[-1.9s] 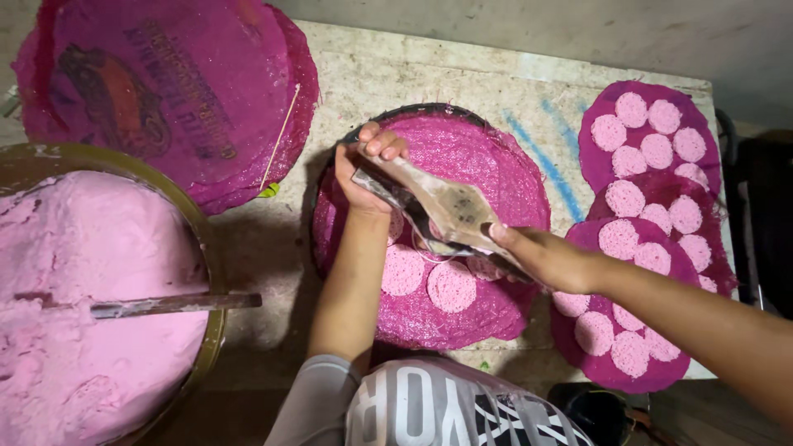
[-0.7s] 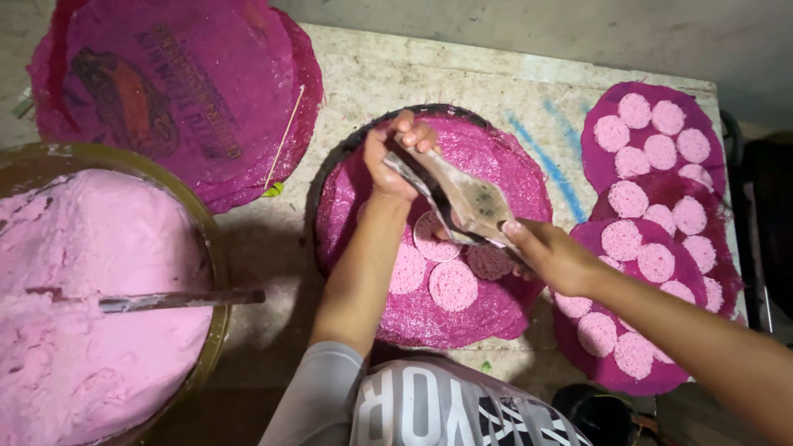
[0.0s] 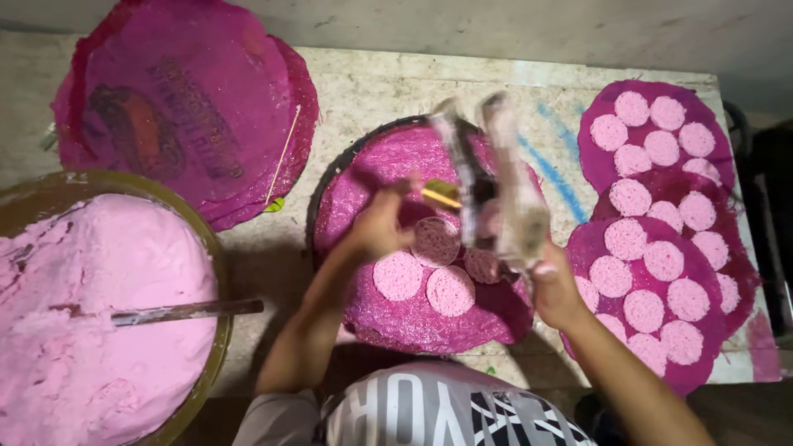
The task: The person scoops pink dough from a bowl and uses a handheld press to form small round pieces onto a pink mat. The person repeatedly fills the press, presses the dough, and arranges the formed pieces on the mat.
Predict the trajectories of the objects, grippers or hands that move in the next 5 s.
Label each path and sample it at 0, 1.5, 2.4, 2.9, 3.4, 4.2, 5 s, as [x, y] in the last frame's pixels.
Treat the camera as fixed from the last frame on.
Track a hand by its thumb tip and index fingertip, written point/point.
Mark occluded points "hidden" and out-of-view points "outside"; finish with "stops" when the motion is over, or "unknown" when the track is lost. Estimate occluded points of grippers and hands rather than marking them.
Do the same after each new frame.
metal dough press with brass nozzle: [493, 198] [587, 242] [565, 282] [593, 284] [437, 276] [400, 260] [403, 258]
white plastic ring: [429, 239] [429, 239] [320, 261] [400, 281] [399, 285] [398, 291] [398, 291]
left hand: [414, 229]/[414, 177] [348, 227]/[332, 208] [312, 293]/[317, 289] [400, 314]/[401, 302] [310, 220]/[350, 226] [297, 216]/[323, 229] [310, 207]/[326, 222]
right hand: [549, 268]/[498, 245] [598, 303]/[563, 294] [584, 359]/[537, 321] [610, 352]/[557, 320] [484, 259]/[480, 298] [443, 264]/[460, 270] [441, 257]/[460, 277]

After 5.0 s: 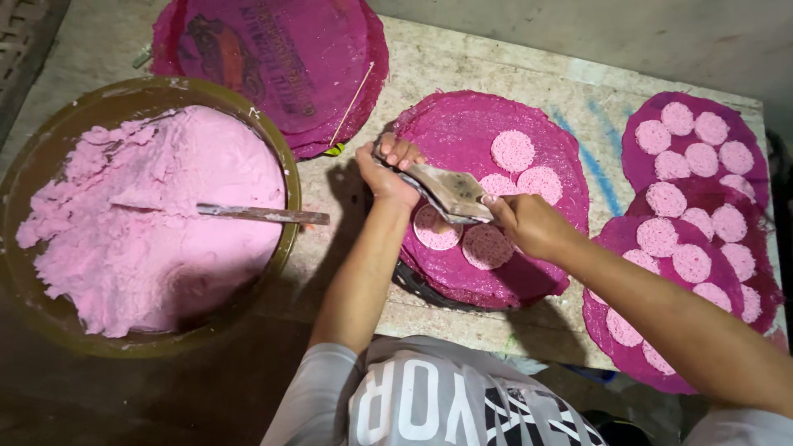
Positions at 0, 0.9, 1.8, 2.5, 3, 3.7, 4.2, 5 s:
metal dough press with brass nozzle: [446, 196] [597, 224] [418, 207] outside [113, 369] outside outside outside
white plastic ring: [437, 227] [434, 220] [407, 180] stops
wooden-handled knife: [250, 213] [250, 213] [250, 213] [250, 213] [250, 213] [222, 226] [141, 220] [55, 244]
left hand: [369, 135]/[382, 151] [434, 250]/[427, 182] [230, 252]/[210, 206] outside/[191, 418] [59, 428]/[106, 396] outside outside outside
right hand: [484, 198]/[496, 225] [610, 279]/[560, 277] [446, 283]/[429, 265] outside [225, 294]/[212, 278] [206, 227]/[216, 225] [131, 243]/[131, 229] [61, 265]/[45, 230]

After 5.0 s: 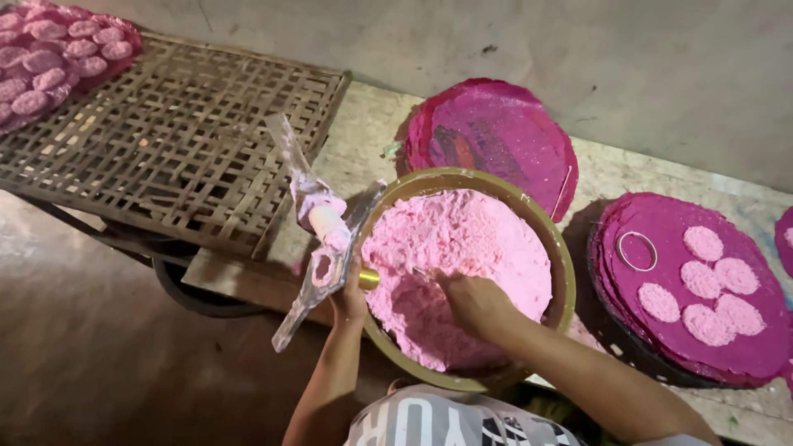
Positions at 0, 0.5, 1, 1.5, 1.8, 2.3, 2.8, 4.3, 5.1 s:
metal dough press with brass nozzle: [326, 242] [318, 240] [319, 241] [321, 238] [323, 240] [333, 241] [332, 241] [408, 222] [414, 205]
wooden-handled knife: [431, 276] [442, 255] [458, 232] [435, 243] [433, 248] [461, 228] [496, 222] [514, 258] [471, 231]
left hand: [354, 256]/[353, 251] [347, 259]/[346, 249] [347, 259]/[347, 253] [350, 255]/[351, 253] [352, 259]/[353, 252] [359, 261]/[356, 255] [357, 261]/[353, 255] [416, 237]/[397, 204] [418, 221]/[403, 184]
right hand: [456, 291]/[439, 263] [469, 270]/[445, 251] [476, 246]/[450, 227] [478, 249]/[443, 233] [470, 255]/[447, 240] [491, 237]/[468, 225] [402, 250]/[401, 241] [544, 273]/[521, 263] [505, 260]/[485, 232]

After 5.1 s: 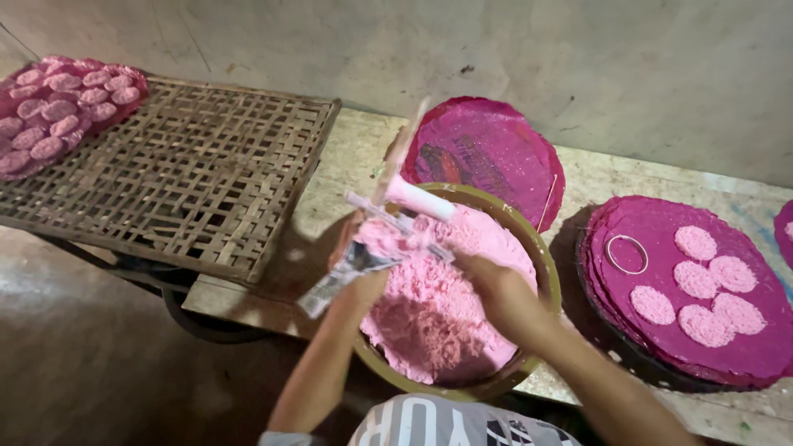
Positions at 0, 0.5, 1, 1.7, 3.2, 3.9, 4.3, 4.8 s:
metal dough press with brass nozzle: [384, 223] [387, 213] [422, 241] [405, 248] [377, 209] [351, 193] [612, 312] outside
wooden-handled knife: [428, 244] [439, 269] [460, 267] [501, 279] [444, 253] [494, 267] stops
left hand: [390, 238]/[373, 203] [401, 232]/[374, 189] [409, 247]/[407, 206] [417, 259]/[409, 218] [394, 231]/[360, 191] [371, 232]/[369, 219] [575, 369]/[577, 335] outside/[792, 375]
right hand: [465, 271]/[443, 245] [463, 299]/[453, 268] [475, 273]/[466, 271] [453, 286]/[455, 273] [457, 277]/[446, 248] [510, 290]/[500, 256] [736, 262]/[664, 206] outside

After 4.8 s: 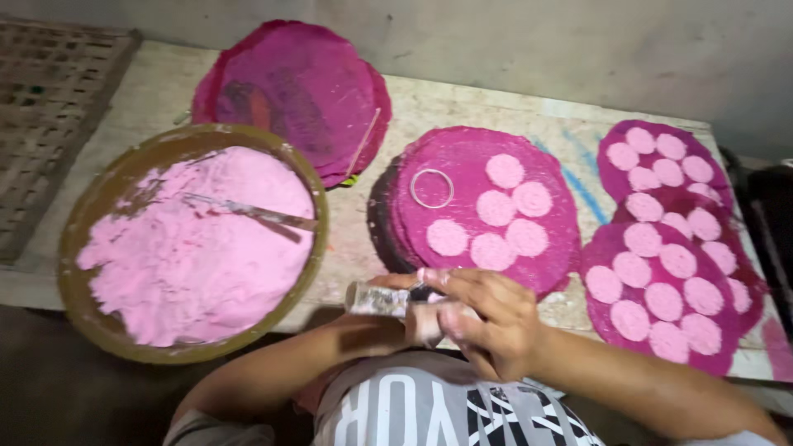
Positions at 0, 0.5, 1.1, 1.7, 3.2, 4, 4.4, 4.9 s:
metal dough press with brass nozzle: [415, 312] [507, 236] [601, 257] [610, 273] [578, 256] [494, 234] [473, 197] [477, 195]
white plastic ring: [431, 188] [431, 188] [431, 188] [438, 210] [453, 216] stops
black tray stacked with pink mesh mats: [477, 213] [485, 215] [482, 220] [493, 221] stops
left hand: [444, 335]/[445, 302] [474, 254]/[480, 232] [396, 207]/[389, 190] [437, 192]/[438, 185] [440, 209]/[441, 195] [441, 160]/[482, 133] [404, 137]/[415, 139] [409, 143]/[424, 145]
right hand: [452, 326]/[439, 302] [567, 318]/[526, 270] [563, 334]/[575, 304] [551, 342]/[570, 303] [542, 335]/[543, 295] [548, 263]/[509, 297] [516, 203]/[507, 252] [511, 203]/[518, 238]

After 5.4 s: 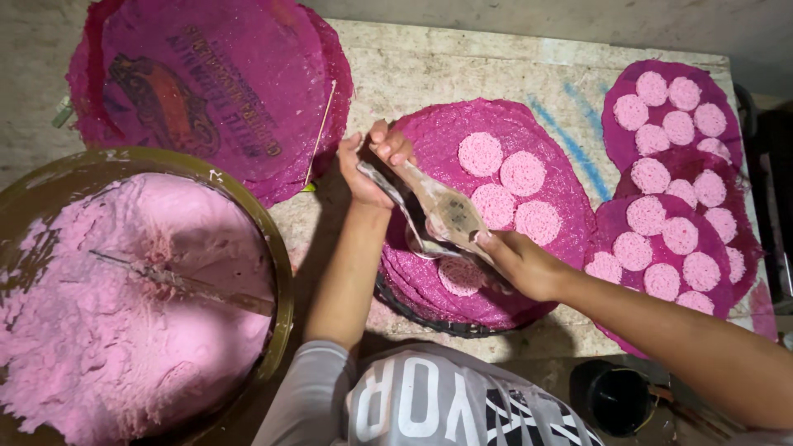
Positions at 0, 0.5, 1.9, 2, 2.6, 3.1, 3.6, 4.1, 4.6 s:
metal dough press with brass nozzle: [440, 217] [449, 207] [612, 264] [616, 259] [481, 206] [430, 167] [439, 157] [447, 155] [446, 148]
white plastic ring: [428, 237] [428, 237] [437, 195] [438, 184] hidden hidden [433, 188] stops
left hand: [354, 136]/[374, 143] [368, 129]/[384, 136] [437, 224]/[430, 156] [440, 212]/[434, 144] [390, 98]/[439, 108] [339, 102]/[363, 121] [354, 85]/[376, 108] [363, 88]/[384, 108] [363, 90]/[390, 99]
right hand: [482, 234]/[482, 268] [488, 225]/[487, 254] [630, 337]/[566, 295] [634, 331]/[569, 293] [524, 211]/[503, 240] [473, 176]/[482, 210] [480, 169]/[485, 190] [488, 165]/[495, 191] [489, 164]/[490, 187]

